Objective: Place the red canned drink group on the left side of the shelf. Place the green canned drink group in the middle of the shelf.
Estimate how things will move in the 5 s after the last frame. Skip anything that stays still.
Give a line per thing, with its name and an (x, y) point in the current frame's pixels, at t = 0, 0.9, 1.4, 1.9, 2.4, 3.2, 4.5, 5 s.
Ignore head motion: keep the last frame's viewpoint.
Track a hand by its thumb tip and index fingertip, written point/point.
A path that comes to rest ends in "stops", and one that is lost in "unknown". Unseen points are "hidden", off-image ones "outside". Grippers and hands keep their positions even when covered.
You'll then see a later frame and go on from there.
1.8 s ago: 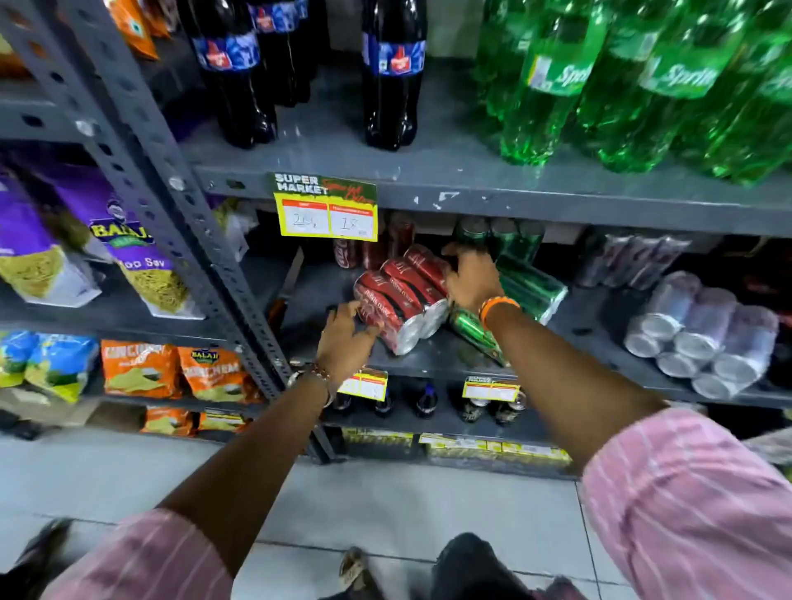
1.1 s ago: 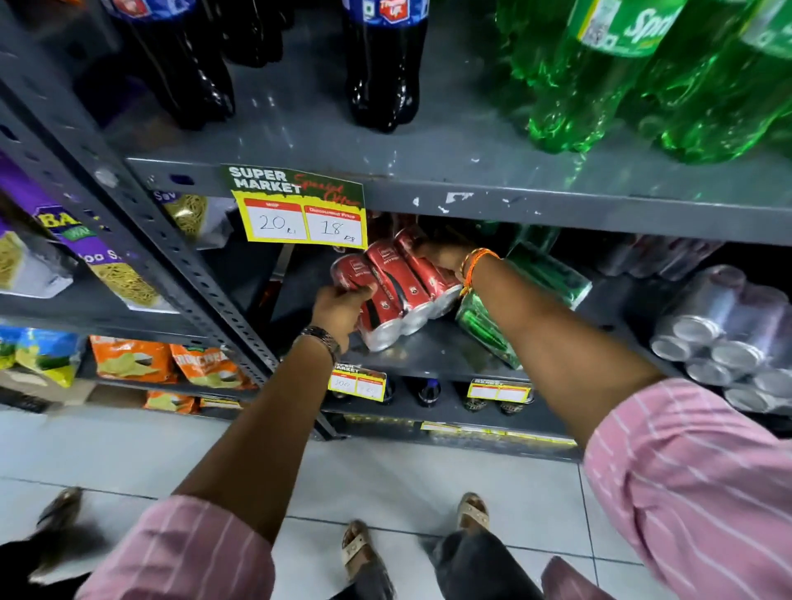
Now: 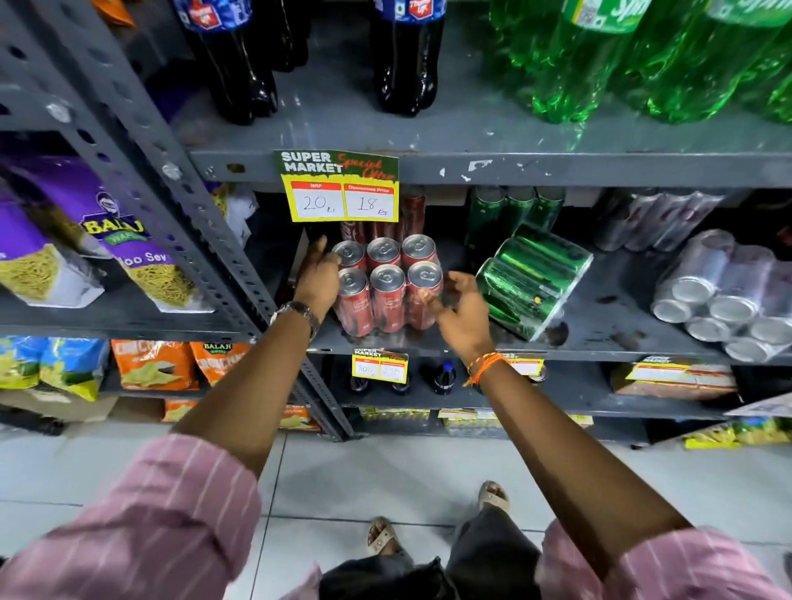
red Coca-Cola can six-pack: (386, 285) (382, 284) (382, 282) (379, 277) (374, 281) stops
left hand: (336, 257)/(325, 239) (359, 231)/(355, 227) (377, 218)/(381, 218) (337, 276)/(334, 274) (336, 273)/(336, 269) (496, 290)/(479, 274) (533, 314)/(504, 282) (506, 243)/(497, 234)
right hand: (422, 297)/(446, 279) (426, 258)/(427, 254) (414, 321)/(400, 293) (445, 269)/(422, 246) (431, 273)/(415, 246) (566, 231)/(564, 228) (575, 305)/(594, 278) (598, 288)/(613, 284)

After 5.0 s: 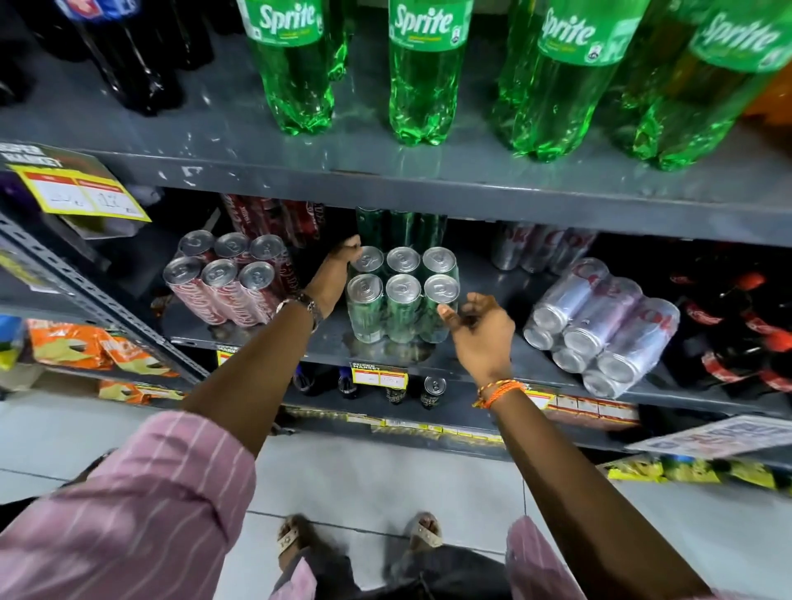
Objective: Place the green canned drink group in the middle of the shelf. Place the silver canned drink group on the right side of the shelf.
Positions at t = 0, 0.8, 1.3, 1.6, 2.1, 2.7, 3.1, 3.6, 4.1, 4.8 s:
silver Diet Coke can six-pack: (601, 327) (601, 327) (601, 327) (601, 327) (601, 327) (601, 327) (601, 327) (591, 326) (581, 326) (556, 302)
left hand: (357, 252)/(361, 242) (355, 298)/(369, 289) (409, 225)/(418, 236) (382, 224)/(393, 236) (336, 287)/(347, 279) (345, 286)/(353, 279) (356, 282)/(352, 259) (568, 291)/(548, 274) (593, 288)/(566, 297) (544, 329)/(522, 310)
right hand: (442, 307)/(464, 305) (450, 262)/(456, 261) (395, 329)/(426, 297) (418, 321)/(436, 288) (459, 290)/(436, 261) (459, 292)/(437, 263) (529, 288)/(529, 264) (655, 325)/(669, 338) (628, 318)/(643, 338) (607, 328)/(621, 312)

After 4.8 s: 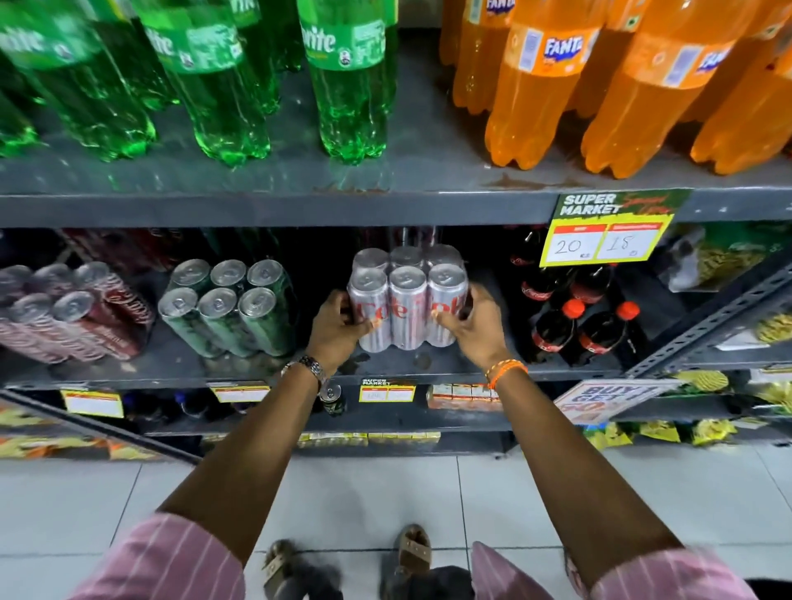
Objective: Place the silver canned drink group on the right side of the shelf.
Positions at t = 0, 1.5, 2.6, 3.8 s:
silver Diet Coke can six-pack: (407, 296) (407, 311) (405, 300) (408, 312)
left hand: (376, 324)/(359, 308) (349, 318)/(364, 312) (358, 304)/(355, 290) (374, 345)/(363, 320)
right hand: (435, 316)/(450, 298) (437, 269)/(436, 257) (456, 281)/(458, 284) (441, 336)/(450, 323)

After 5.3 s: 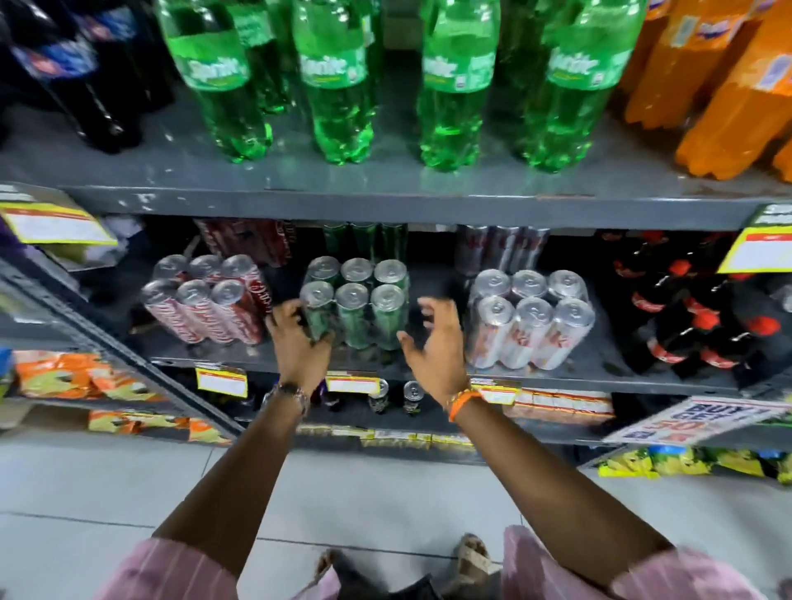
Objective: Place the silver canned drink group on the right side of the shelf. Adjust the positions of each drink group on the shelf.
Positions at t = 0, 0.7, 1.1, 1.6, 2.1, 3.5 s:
green Sprite can six-pack: (355, 301) (353, 311) (352, 311) (351, 311) (351, 309) (330, 316)
left hand: (331, 335)/(305, 308) (326, 334)/(313, 312) (325, 334)/(310, 317) (321, 334)/(308, 313) (311, 345)/(296, 312) (166, 339)/(161, 316)
right hand: (402, 334)/(417, 305) (369, 328)/(395, 312) (367, 330)/(393, 312) (364, 332)/(393, 320) (357, 338)/(397, 307) (231, 333)/(241, 319)

